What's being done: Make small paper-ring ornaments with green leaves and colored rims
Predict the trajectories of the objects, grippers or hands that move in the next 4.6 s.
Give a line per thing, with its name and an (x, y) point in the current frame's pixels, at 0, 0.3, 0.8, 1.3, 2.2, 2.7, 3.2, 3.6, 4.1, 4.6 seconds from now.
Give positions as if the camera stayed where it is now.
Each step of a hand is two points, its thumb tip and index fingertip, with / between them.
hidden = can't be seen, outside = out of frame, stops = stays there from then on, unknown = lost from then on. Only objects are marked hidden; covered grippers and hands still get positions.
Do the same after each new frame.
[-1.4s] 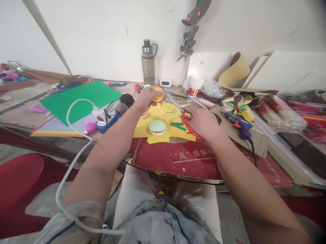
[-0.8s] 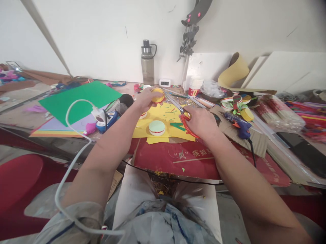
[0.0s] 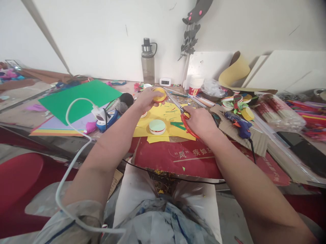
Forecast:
scissors with red and yellow handles: (184, 113) (183, 113) (183, 112) (183, 112) (183, 113) (183, 112) (184, 113) (184, 113) (191, 107) (188, 112)

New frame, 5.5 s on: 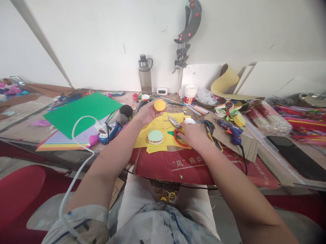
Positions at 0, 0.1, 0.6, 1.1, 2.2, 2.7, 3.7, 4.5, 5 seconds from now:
paper ring with yellow top and red rim: (160, 105) (161, 105) (158, 104) (164, 108) (169, 112) hidden hidden hidden (170, 112)
white paper cup-bottom ring: (190, 121) (190, 121) (190, 121) (186, 108) (170, 109) stops
left hand: (158, 99)/(162, 99) (159, 99)/(162, 99) (153, 92)/(163, 99) (161, 95)/(170, 103) (166, 99)/(173, 106) (166, 101)/(173, 103) (169, 107)/(172, 106) (169, 104)/(173, 105) (169, 104)/(172, 105)
right hand: (179, 133)/(181, 129) (178, 134)/(180, 129) (193, 120)/(192, 117) (186, 113)/(187, 107) (165, 113)/(170, 104) (173, 111)/(174, 103) (173, 111)/(176, 105) (178, 109)/(180, 107) (176, 109)/(179, 104)

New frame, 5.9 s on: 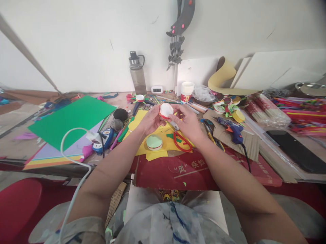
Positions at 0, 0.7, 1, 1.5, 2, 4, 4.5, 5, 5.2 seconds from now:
white paper cup-bottom ring: (167, 110) (169, 114) (170, 114) (170, 114) (171, 114) (168, 119) (168, 119) (170, 114) (173, 110)
left hand: (159, 101)/(168, 108) (167, 110)/(170, 110) (167, 110)/(171, 110) (166, 107)/(170, 110) (167, 107)/(169, 111) unknown
right hand: (169, 115)/(168, 107) (166, 118)/(167, 112) (167, 118)/(168, 113) (168, 118)/(169, 112) (168, 117)/(170, 112) (165, 125)/(166, 115) (166, 126)/(167, 115) (168, 122)/(170, 111) (169, 117)/(171, 107)

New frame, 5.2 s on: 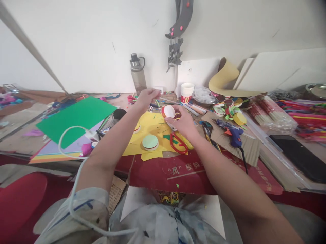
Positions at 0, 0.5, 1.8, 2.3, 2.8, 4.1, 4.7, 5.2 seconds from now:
paper ring with yellow top and red rim: (168, 113) (166, 114) (166, 114) (166, 115) (167, 116) (165, 107) (164, 109) (157, 106)
white paper cup-bottom ring: (170, 111) (168, 111) (168, 112) (168, 114) (168, 114) (166, 110) (165, 112) (157, 105)
left hand: (159, 89)/(160, 95) (166, 103)/(170, 108) (163, 101)/(169, 110) (164, 103)/(170, 112) (164, 104)/(171, 113) (167, 113)/(167, 103) (167, 113)/(167, 107) (160, 105)/(159, 100)
right hand: (165, 118)/(168, 109) (162, 118)/(169, 107) (168, 118)/(167, 107) (167, 118)/(168, 109) (166, 118)/(168, 112) (169, 114)/(170, 103) (171, 112)/(172, 105) (189, 101)/(189, 94)

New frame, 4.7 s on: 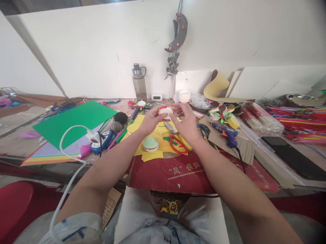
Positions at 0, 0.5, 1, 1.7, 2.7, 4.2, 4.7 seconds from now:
paper ring with yellow top and red rim: (165, 110) (158, 108) (157, 109) (155, 108) (144, 103) (157, 110) (161, 112)
white paper cup-bottom ring: (166, 113) (158, 107) (156, 108) (154, 107) (144, 102) (156, 108) (161, 109)
left hand: (168, 114)/(168, 109) (161, 107)/(160, 104) (156, 108)/(156, 105) (154, 108)/(153, 106) (146, 102)/(143, 102) (157, 108)/(157, 105) (162, 110)/(163, 106)
right hand: (171, 113)/(172, 107) (188, 104)/(187, 98) (180, 111)/(178, 107) (178, 114)/(177, 111) (192, 103)/(189, 102) (172, 114)/(172, 114) (169, 113)/(170, 114)

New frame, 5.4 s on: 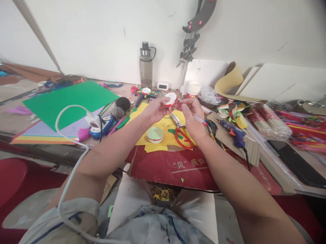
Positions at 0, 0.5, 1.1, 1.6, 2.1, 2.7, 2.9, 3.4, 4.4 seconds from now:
red and white pen: (196, 117) (196, 118) (196, 117) (196, 118) (188, 120) (187, 120) (187, 121) (198, 119) (200, 119)
left hand: (171, 99)/(173, 96) (171, 100)/(174, 97) (170, 99)/(173, 96) (170, 99)/(172, 96) (171, 99)/(173, 96) (172, 100)/(174, 96) (171, 100)/(173, 97) (175, 100)/(174, 96) (177, 102)/(176, 97)
right hand: (182, 103)/(180, 104) (182, 104)/(180, 104) (182, 104)/(180, 105) (181, 105)/(180, 106) (176, 108)/(175, 109) (176, 109)/(174, 110) (176, 110)/(174, 110) (184, 104)/(182, 105) (183, 105)/(184, 105)

